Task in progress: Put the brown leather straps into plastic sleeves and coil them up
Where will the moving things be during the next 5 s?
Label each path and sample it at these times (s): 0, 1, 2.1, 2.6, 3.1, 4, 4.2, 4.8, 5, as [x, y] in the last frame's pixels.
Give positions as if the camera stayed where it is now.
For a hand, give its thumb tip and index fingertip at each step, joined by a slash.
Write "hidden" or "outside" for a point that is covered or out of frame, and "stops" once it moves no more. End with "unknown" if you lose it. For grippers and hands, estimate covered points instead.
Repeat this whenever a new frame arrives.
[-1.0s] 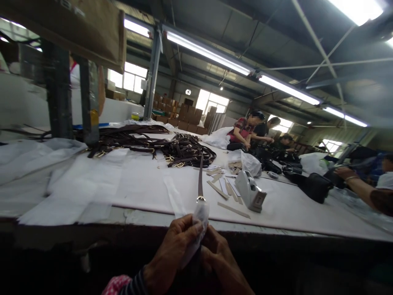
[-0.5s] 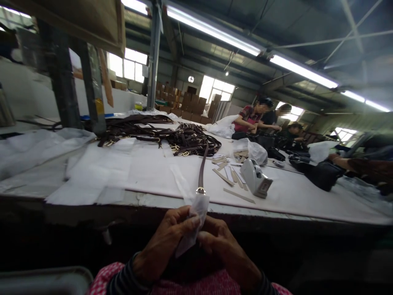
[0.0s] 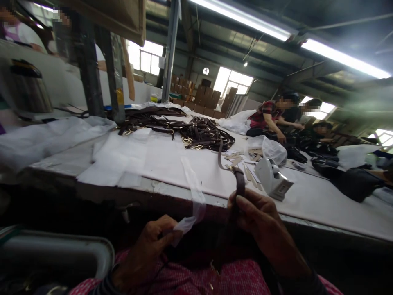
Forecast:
brown leather strap with gold hardware: [238, 176] [220, 163] [212, 176] [210, 179] [198, 194] [206, 182] [200, 182] [196, 187] [193, 185]
long translucent plastic sleeve: [182, 229] [179, 234] [173, 231] [180, 233] [179, 228] [166, 226] [170, 222] [177, 222] [174, 226]
left hand: [183, 228]/[180, 242] [179, 237]/[178, 248] [183, 257]/[181, 243] [187, 259]/[187, 245] [183, 260]/[186, 245] [183, 246]/[179, 242] [188, 250]/[176, 240] [197, 247]/[189, 237] [193, 253]/[179, 245]
right hand: [234, 197]/[228, 203] [215, 166]/[212, 172] [201, 193]/[197, 193] [200, 205]/[195, 207] [204, 199]/[188, 207] [204, 195]/[200, 193] [195, 203]/[193, 201] unknown

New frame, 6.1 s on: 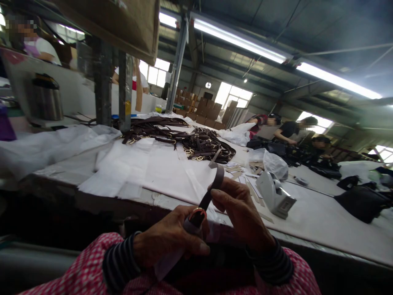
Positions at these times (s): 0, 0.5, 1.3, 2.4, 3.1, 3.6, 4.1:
brown leather strap with gold hardware: [208, 195] [201, 194] [208, 183] [211, 196] [232, 77] [244, 105] [248, 54]
long translucent plastic sleeve: [173, 256] [192, 218] [175, 240] [187, 243] [167, 177] [143, 265] [220, 177]
left hand: [212, 255]/[206, 237] [217, 232]/[209, 225] [217, 213]/[205, 203] [230, 280]/[207, 251] [299, 59]/[260, 76] [292, 150]/[234, 149] unknown
right hand: [212, 192]/[211, 195] [206, 189]/[196, 189] [224, 157]/[207, 166] [226, 134]/[222, 144] [259, 42]/[241, 64] outside unknown

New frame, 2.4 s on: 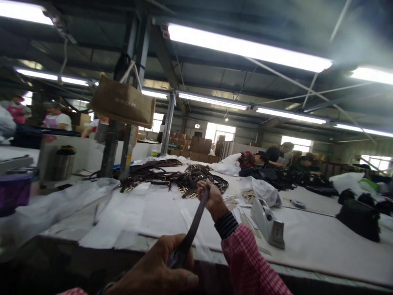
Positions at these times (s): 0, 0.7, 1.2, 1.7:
brown leather strap with gold hardware: [194, 225] [192, 148] [198, 161] [185, 154]
long translucent plastic sleeve: [174, 261] [158, 205] [148, 246] [177, 200]
left hand: [202, 281]/[190, 268] [203, 152]/[196, 155] [203, 185]/[189, 187] [225, 123]/[203, 126]
right hand: [205, 173]/[202, 181] [206, 125]/[200, 135] [248, 83]/[243, 92] [196, 58]/[193, 82]

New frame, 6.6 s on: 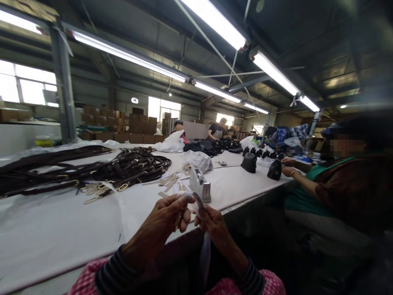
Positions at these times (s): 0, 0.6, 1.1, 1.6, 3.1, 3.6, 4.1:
brown leather strap with gold hardware: [198, 202] [188, 211] [180, 208] [185, 208] [169, 178] [176, 148] [191, 232]
long translucent plastic sleeve: [205, 236] [203, 234] [191, 235] [186, 220] [186, 175] [191, 147] [191, 235]
left hand: [189, 194]/[195, 202] [185, 207]/[169, 210] [175, 200]/[164, 205] [175, 193]/[161, 196] [130, 190]/[120, 196] unknown
right hand: [200, 207]/[197, 217] [193, 206]/[197, 224] [184, 204]/[180, 214] [177, 191]/[184, 197] [215, 175]/[214, 175] [260, 155]/[262, 160] [217, 245]/[214, 223]

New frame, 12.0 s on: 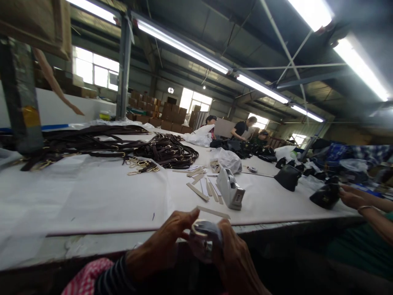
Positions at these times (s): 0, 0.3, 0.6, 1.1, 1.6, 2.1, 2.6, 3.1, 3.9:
brown leather strap with gold hardware: [206, 235] [200, 203] [199, 206] [192, 209] [185, 206] [188, 204] [192, 205] [192, 192] [194, 206]
long translucent plastic sleeve: [206, 237] [200, 203] [199, 206] [192, 209] [185, 206] [188, 204] [192, 205] [192, 192] [194, 206]
right hand: [213, 238]/[210, 236] [210, 211]/[204, 203] [202, 226]/[198, 202] [190, 216]/[189, 207] [187, 214]/[186, 206] [191, 216]/[189, 206] [216, 195]/[214, 194] [219, 209]/[218, 207] [198, 216]/[195, 210]

